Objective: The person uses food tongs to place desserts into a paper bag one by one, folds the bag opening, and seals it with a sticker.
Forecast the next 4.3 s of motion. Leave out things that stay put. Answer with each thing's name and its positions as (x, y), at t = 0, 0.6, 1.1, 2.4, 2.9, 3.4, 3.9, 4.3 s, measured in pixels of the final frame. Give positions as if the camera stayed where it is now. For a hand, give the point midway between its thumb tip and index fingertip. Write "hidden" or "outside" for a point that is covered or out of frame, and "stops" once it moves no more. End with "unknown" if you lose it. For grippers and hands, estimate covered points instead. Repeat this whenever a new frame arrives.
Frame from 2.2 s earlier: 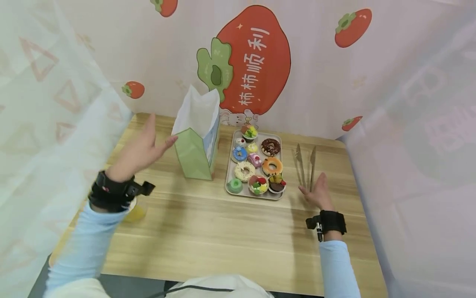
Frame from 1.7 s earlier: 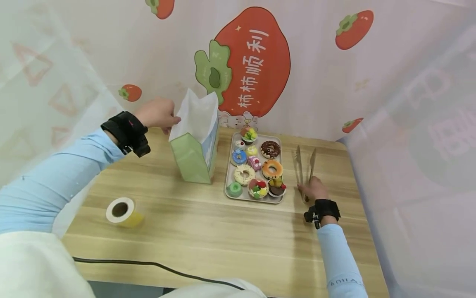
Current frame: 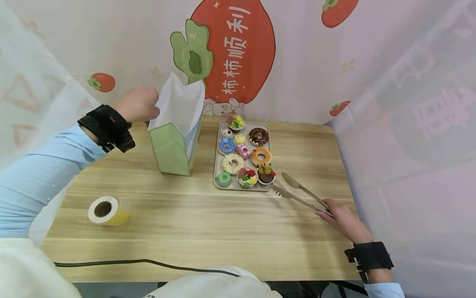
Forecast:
metal food tongs: (300, 195) (290, 188) (290, 180) (298, 177) (300, 152) (255, 116) (218, 108) (205, 112)
chocolate cupcake with yellow topping: (266, 175) (266, 175) (265, 174) (275, 164) (275, 132) (224, 92) (185, 100) (178, 115)
right hand: (318, 212) (306, 202) (304, 189) (314, 193) (316, 172) (277, 135) (236, 114) (216, 115)

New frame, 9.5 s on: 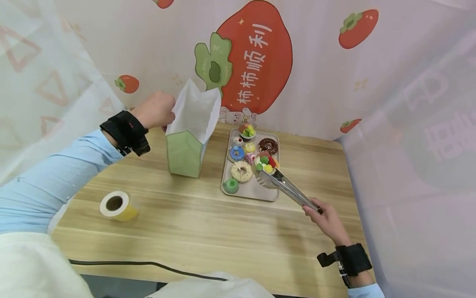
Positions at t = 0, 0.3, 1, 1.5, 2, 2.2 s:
metal food tongs: (291, 190) (285, 172) (254, 122) (236, 121) (221, 119) (216, 119)
cream cupcake with red, green and yellow fruit: (265, 165) (259, 146) (219, 97) (203, 110) (192, 120) (191, 124)
right hand: (300, 207) (295, 191) (268, 139) (250, 131) (231, 125) (227, 123)

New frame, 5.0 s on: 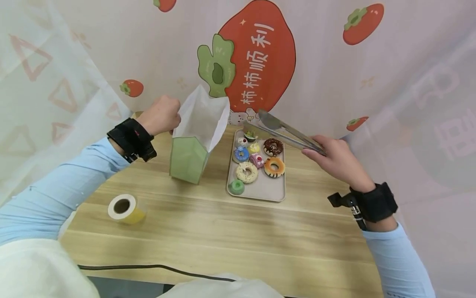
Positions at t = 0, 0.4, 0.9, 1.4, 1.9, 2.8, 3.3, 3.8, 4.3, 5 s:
metal food tongs: (286, 135) (303, 159) (300, 166) (299, 167) (296, 167) (300, 169) (302, 156) (292, 122) (245, 111) (211, 118)
orange donut with chocolate stripes: (274, 168) (274, 168) (274, 168) (273, 169) (273, 169) (272, 166) (268, 149) (249, 114) (205, 115) (196, 134)
right hand: (301, 151) (318, 173) (311, 178) (307, 176) (308, 180) (314, 184) (315, 175) (307, 147) (257, 125) (226, 122)

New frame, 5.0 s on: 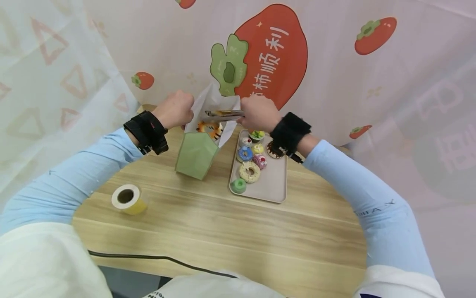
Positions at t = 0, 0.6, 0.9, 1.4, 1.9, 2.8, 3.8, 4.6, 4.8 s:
metal food tongs: (224, 115) (206, 120) (207, 118) (215, 111) (273, 117) (283, 168) (292, 158) (260, 120) (239, 123)
small pink cake: (260, 161) (260, 161) (260, 161) (260, 161) (260, 161) (262, 161) (265, 143) (219, 111) (208, 129)
right hand: (238, 120) (213, 113) (215, 113) (232, 114) (287, 133) (289, 181) (301, 176) (274, 140) (254, 135)

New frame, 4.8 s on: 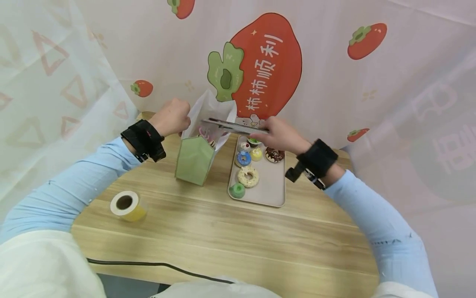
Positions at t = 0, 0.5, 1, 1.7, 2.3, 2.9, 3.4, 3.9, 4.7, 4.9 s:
metal food tongs: (235, 127) (211, 135) (208, 138) (250, 127) (284, 170) (274, 175) (272, 177) (278, 180) (290, 164) (289, 153)
white donut with sprinkles: (248, 177) (248, 177) (248, 177) (248, 177) (248, 177) (248, 177) (248, 176) (254, 176) (261, 154) (258, 141)
right hand: (250, 140) (216, 137) (210, 136) (264, 136) (294, 186) (283, 186) (281, 188) (289, 196) (301, 182) (299, 172)

